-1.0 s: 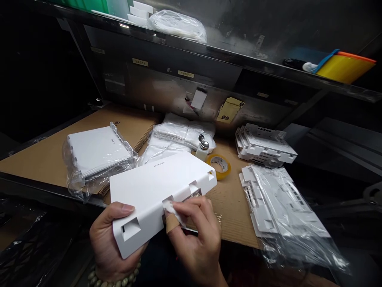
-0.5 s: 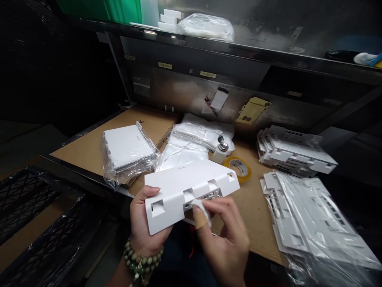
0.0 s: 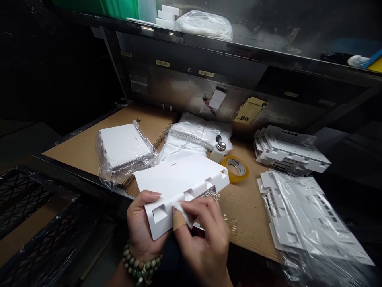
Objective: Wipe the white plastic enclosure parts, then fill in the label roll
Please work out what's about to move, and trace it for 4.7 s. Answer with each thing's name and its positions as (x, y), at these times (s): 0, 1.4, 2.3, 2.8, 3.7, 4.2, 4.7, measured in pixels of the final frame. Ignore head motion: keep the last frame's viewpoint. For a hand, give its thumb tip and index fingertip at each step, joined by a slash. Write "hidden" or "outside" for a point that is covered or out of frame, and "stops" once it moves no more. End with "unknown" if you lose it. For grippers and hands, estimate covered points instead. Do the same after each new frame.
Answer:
white plastic enclosure cover: (180, 187) (187, 187) (190, 182) (194, 195) (206, 200) (201, 199) (212, 207)
small white wipe: (178, 209) (238, 219) (261, 203) (261, 200) (275, 201) (266, 199) (274, 209)
left hand: (161, 192)/(164, 169) (152, 174)/(160, 170) (122, 172)/(161, 167) (123, 183)/(166, 167) (190, 204)/(192, 199) (186, 202)/(187, 196) (180, 213)/(189, 186)
right hand: (183, 209)/(180, 206) (232, 221)/(234, 223) (267, 197)/(257, 193) (261, 196)/(249, 197) (278, 201)/(271, 200) (270, 198)/(263, 197) (279, 205)/(269, 206)

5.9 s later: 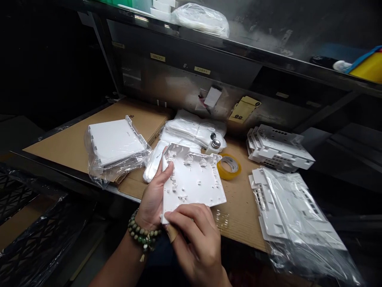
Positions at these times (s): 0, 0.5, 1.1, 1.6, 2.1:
white plastic enclosure cover: (192, 182) (167, 182) (164, 195) (176, 203) (195, 213)
small white wipe: hidden (229, 199) (247, 186) (237, 176) (205, 169)
left hand: (176, 162)/(180, 153) (137, 161)/(151, 158) (134, 172)/(154, 172) (149, 186)/(159, 178) (199, 190)/(189, 166)
right hand: (172, 223)/(168, 217) (237, 204)/(234, 197) (248, 190)/(248, 184) (245, 180)/(241, 175) (212, 175)/(208, 166)

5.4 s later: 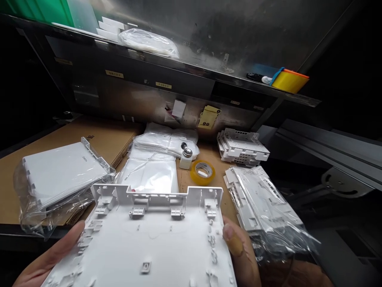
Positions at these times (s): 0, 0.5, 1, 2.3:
white plastic enclosure cover: (149, 243) (149, 243) (166, 242) (206, 226)
clear plastic bag: (149, 172) (149, 172) (149, 172) (145, 185)
right hand: (224, 222)/(203, 231) (225, 222)/(203, 231) (214, 215)/(203, 216) (239, 224)/(228, 215)

